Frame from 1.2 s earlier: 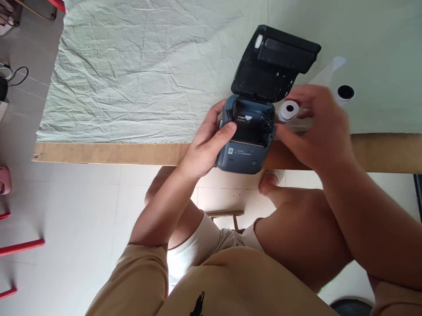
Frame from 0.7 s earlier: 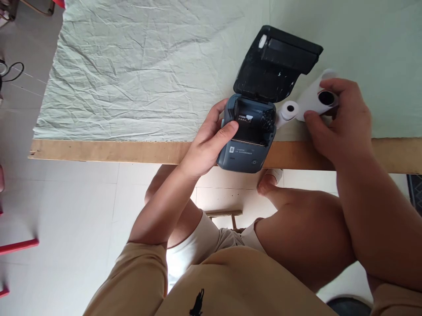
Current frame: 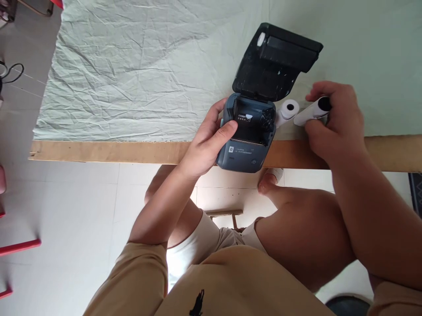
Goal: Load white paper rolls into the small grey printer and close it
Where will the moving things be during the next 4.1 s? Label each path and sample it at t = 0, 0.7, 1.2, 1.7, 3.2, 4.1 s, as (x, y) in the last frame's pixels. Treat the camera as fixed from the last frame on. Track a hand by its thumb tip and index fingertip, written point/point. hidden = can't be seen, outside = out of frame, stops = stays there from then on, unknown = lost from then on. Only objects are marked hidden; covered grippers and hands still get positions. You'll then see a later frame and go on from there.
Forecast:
thin white paper roll with wide black core: (313, 111) (301, 107) (252, 124) (250, 132) hidden hidden
left hand: (230, 120)/(237, 100) (228, 126)/(236, 98) (230, 127)/(239, 100) (238, 152)/(237, 98) (245, 117)/(246, 111) (252, 117)/(249, 110)
right hand: (304, 124)/(309, 87) (286, 124)/(285, 91) (261, 124)/(255, 135) (290, 123)/(301, 86) (249, 131)/(272, 152) (252, 129)/(280, 150)

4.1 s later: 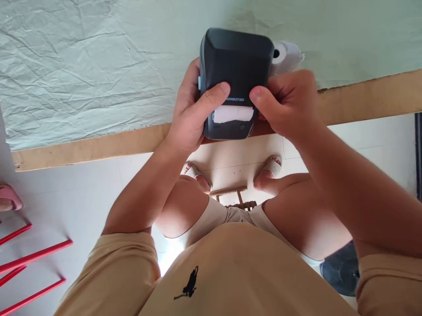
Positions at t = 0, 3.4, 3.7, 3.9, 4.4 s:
small grey printer: (234, 86) (225, 76) stops
thin white paper roll with wide black core: hidden hidden outside (321, 16) outside
left hand: (226, 72)/(224, 66) (202, 72)/(211, 62) (206, 66)/(212, 65) (207, 55)/(211, 63) (204, 71)/(211, 64)

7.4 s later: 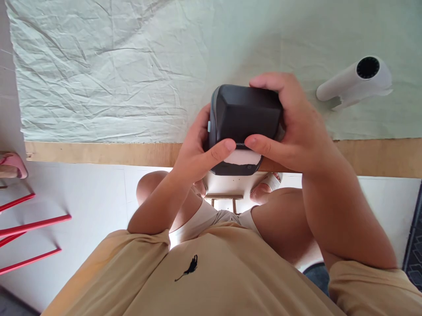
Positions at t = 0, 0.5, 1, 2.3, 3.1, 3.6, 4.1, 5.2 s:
thin white paper roll with wide black core: (349, 81) (349, 81) (349, 81) (349, 81) (349, 81) (349, 81) (349, 81) (335, 71)
thick white paper roll with narrow core: hidden hidden hidden (247, 124) (298, 104) (300, 81) (288, 89) (288, 89)
left hand: (225, 150)/(227, 106) (227, 131)/(229, 110) (225, 133)/(231, 101) (221, 126)/(229, 118) (223, 123)/(233, 111) (221, 118)/(229, 116) (222, 121)/(231, 113) (223, 127)/(228, 111)
right hand: (239, 142)/(238, 95) (229, 137)/(236, 85) (264, 120)/(244, 83) unknown

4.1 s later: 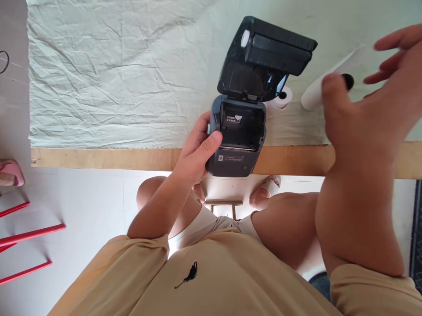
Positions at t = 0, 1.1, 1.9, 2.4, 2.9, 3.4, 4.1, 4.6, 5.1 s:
thin white paper roll with wide black core: (322, 91) (317, 85) (283, 102) (239, 124) (236, 128) (237, 130) (240, 137) hidden hidden
left hand: (220, 128)/(228, 121) (220, 132)/(226, 118) (220, 129)/(225, 118) (223, 130)/(229, 119) (231, 147)/(226, 119) (227, 150)/(224, 121) (230, 162)/(221, 106) (226, 139)/(229, 122) (200, 118)/(226, 120)

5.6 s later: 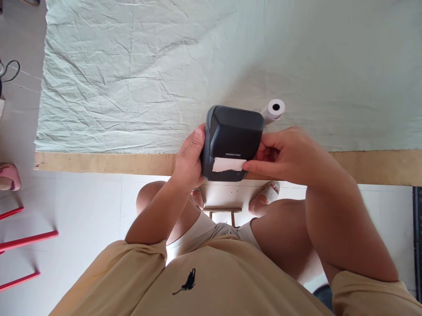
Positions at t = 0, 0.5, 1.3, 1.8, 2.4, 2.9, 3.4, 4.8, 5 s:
thin white paper roll with wide black core: hidden (235, 140) (250, 156) (330, 95) (322, 97) stops
thick white paper roll with narrow core: (273, 111) (273, 111) (273, 111) (273, 111) (273, 111) (272, 112) (294, 121) (237, 147) hidden
left hand: (197, 117)/(214, 149) (204, 123)/(224, 135) (217, 131)/(227, 137) (216, 127)/(228, 133) (214, 130)/(228, 136) (215, 129)/(227, 136) (214, 130)/(226, 135) (232, 166)/(223, 123) (231, 168)/(221, 123)
right hand: (238, 167)/(266, 166) (279, 125)/(260, 140) (262, 154)/(255, 139) (293, 102)/(319, 104) (294, 110)/(314, 75) (268, 121)/(258, 100) (273, 136)/(277, 105) (286, 125)/(289, 82) (279, 123)/(267, 105)

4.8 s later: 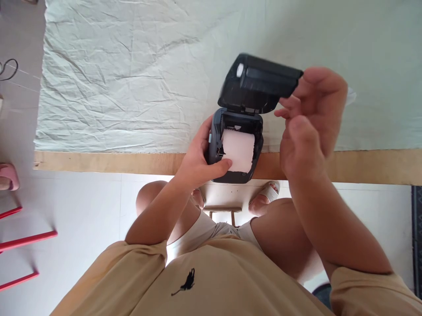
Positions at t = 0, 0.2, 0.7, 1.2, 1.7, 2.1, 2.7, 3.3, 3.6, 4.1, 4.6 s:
thin white paper roll with wide black core: (326, 96) (326, 96) (326, 96) (326, 96) (326, 96) (326, 96) (326, 96) (326, 96) (326, 96) (321, 96) (313, 98)
thick white paper roll with narrow core: (239, 146) hidden hidden hidden hidden (239, 146) (241, 144) (297, 107) (273, 111) stops
left hand: (234, 165)/(224, 122) (233, 167)/(222, 122) (222, 157)/(227, 124) (210, 134)/(230, 120) (208, 117)/(206, 150) (223, 130)/(230, 136) (221, 143)/(232, 128) (216, 132)/(215, 113) (216, 134)/(216, 113) stops
right hand: (289, 124)/(293, 81) (282, 122)/(270, 103) (237, 148)/(237, 113) (239, 145)/(241, 108) (229, 158)/(241, 111) (282, 122)/(291, 122) (244, 148)/(239, 141) (266, 114)/(272, 108) (257, 122)/(262, 105) (294, 112)/(317, 83) (302, 115)/(310, 79)

